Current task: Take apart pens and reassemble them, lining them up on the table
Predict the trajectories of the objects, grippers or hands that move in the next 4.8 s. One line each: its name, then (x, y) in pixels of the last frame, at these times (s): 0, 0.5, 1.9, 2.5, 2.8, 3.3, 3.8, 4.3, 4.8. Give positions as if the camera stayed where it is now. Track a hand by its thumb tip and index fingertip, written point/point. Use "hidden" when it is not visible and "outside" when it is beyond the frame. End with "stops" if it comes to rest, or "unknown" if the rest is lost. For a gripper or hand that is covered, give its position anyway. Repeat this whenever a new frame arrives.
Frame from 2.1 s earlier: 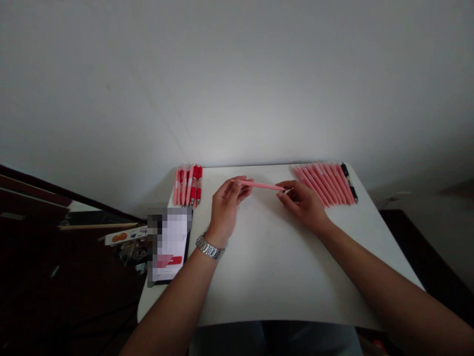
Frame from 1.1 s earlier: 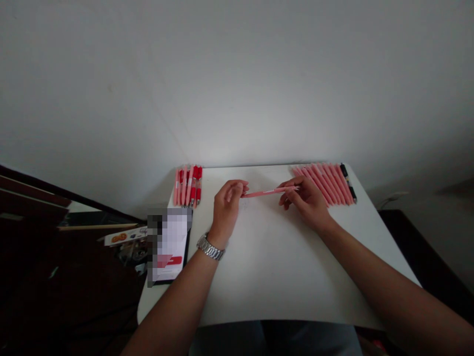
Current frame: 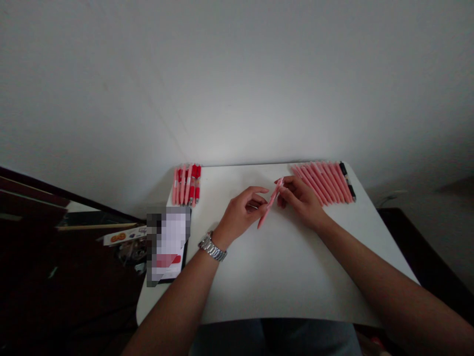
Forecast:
pink pen: (270, 204) (268, 204) (269, 206) (269, 206) (269, 205) (270, 204) (270, 200) (279, 190) (303, 176)
left hand: (269, 207)/(269, 194) (269, 207)/(268, 186) (270, 211)/(272, 186) (270, 211)/(272, 185) (270, 211)/(271, 186) (270, 210)/(272, 186) (268, 204)/(272, 188) (260, 194)/(261, 188) (258, 193)/(260, 189)
right hand: (280, 189)/(278, 187) (276, 194)/(273, 176) (274, 197)/(274, 181) (274, 196)/(273, 180) (274, 196)/(274, 181) (274, 196)/(274, 178) (272, 196)/(271, 194) (283, 186)/(282, 191) (303, 171)/(304, 170)

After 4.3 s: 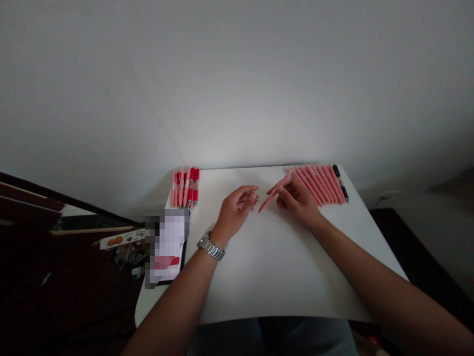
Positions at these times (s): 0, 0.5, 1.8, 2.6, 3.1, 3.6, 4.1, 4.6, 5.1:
pink pen: (275, 192) (298, 179) hidden hidden hidden hidden hidden hidden hidden
left hand: (257, 196)/(258, 190) (255, 195)/(257, 191) (256, 195)/(258, 192) (256, 194)/(258, 193) (255, 194)/(258, 193) (255, 200)/(259, 199) (219, 191)/(216, 177) (208, 193)/(203, 181) (208, 193)/(207, 183)
right hand: (279, 188)/(278, 193) (297, 173)/(298, 173) (310, 173)/(313, 172) (271, 195)/(279, 200) (267, 198)/(275, 203) stops

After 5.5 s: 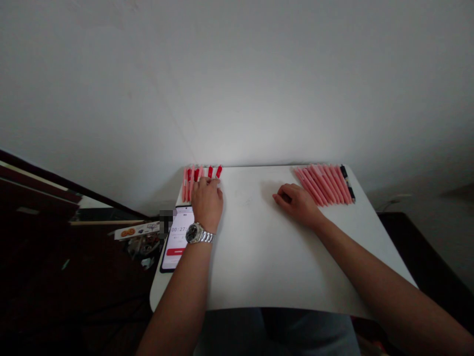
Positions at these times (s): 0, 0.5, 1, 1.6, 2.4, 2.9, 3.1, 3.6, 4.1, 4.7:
red retractable pen: (217, 178) (224, 179) (262, 190) (269, 195) (272, 188) (274, 191) (274, 193) (281, 199) (278, 201) (278, 201)
red retractable pen: (210, 175) (212, 174) (222, 183) stops
red pen grip section: hidden hidden (249, 195) (256, 196) (261, 188) (260, 187) (260, 188) (271, 196) stops
left hand: (217, 189)/(221, 182) (219, 187)/(227, 181) (252, 195)/(257, 185) (259, 199)/(265, 187) (256, 190)/(256, 187) (255, 186)/(256, 184) (256, 184)/(255, 185) (266, 194)/(266, 192) (264, 196)/(265, 198) (264, 197)/(262, 203)
right hand: (275, 197)/(283, 202) (275, 196)/(284, 202) (278, 192)/(284, 197) (274, 198)/(273, 196) (277, 192)/(278, 191) (277, 196)/(275, 194) (276, 198)/(274, 197) (274, 201)/(270, 199) (273, 203)/(270, 204) (273, 203)/(271, 204)

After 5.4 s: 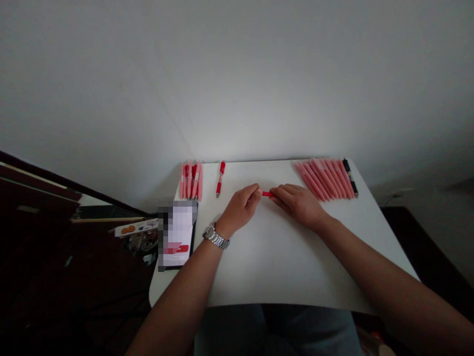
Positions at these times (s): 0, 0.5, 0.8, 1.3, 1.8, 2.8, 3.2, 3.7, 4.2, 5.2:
silver pen tip cone: hidden (263, 189) (263, 189) (262, 188) (262, 191) (261, 189) (262, 191) (262, 189) (261, 190) (250, 184)
left hand: (263, 191)/(257, 202) (263, 191)/(262, 192) (262, 191)/(263, 190) (263, 192)/(263, 188) (263, 192)/(262, 194) (261, 194)/(263, 188) (262, 196)/(261, 195) (262, 193)/(263, 188) (261, 191)/(261, 191) (251, 184)/(250, 183)
right hand: (270, 200)/(271, 199) (273, 197)/(273, 195) (273, 197)/(271, 192) (275, 195)/(271, 192) (274, 197)/(273, 194) (275, 196)/(274, 193) (274, 198)/(273, 194) (274, 197)/(274, 193) (274, 197)/(273, 194) (277, 194)/(276, 190)

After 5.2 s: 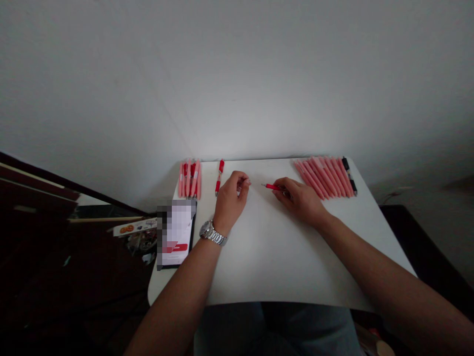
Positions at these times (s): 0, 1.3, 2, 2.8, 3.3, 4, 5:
small pen spring: (264, 185) (263, 186) (264, 185) (261, 187) (259, 186) (246, 180) (245, 189)
left hand: (249, 182)/(248, 181) (250, 193)/(253, 190) (250, 187)/(252, 182) (259, 190)/(260, 188) (256, 187)/(258, 187) (243, 183)/(244, 183) (245, 190)/(245, 188)

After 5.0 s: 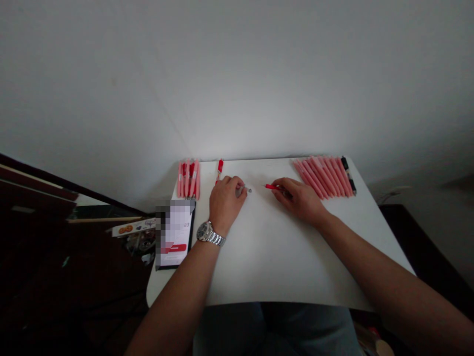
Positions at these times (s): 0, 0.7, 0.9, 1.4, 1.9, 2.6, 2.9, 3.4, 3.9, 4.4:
red pen grip section: (271, 186) (271, 187) (270, 187) (271, 187) (267, 192) (264, 190) (261, 187) (255, 182) (241, 178) (238, 174)
left hand: (244, 190)/(244, 188) (240, 189)/(245, 186) (240, 189)/(245, 186) (245, 185)/(251, 180) (266, 197)/(265, 190) (262, 193)/(262, 190) (260, 190)/(260, 187) (257, 186)/(253, 182) (245, 178)/(240, 178) (243, 179)/(237, 169)

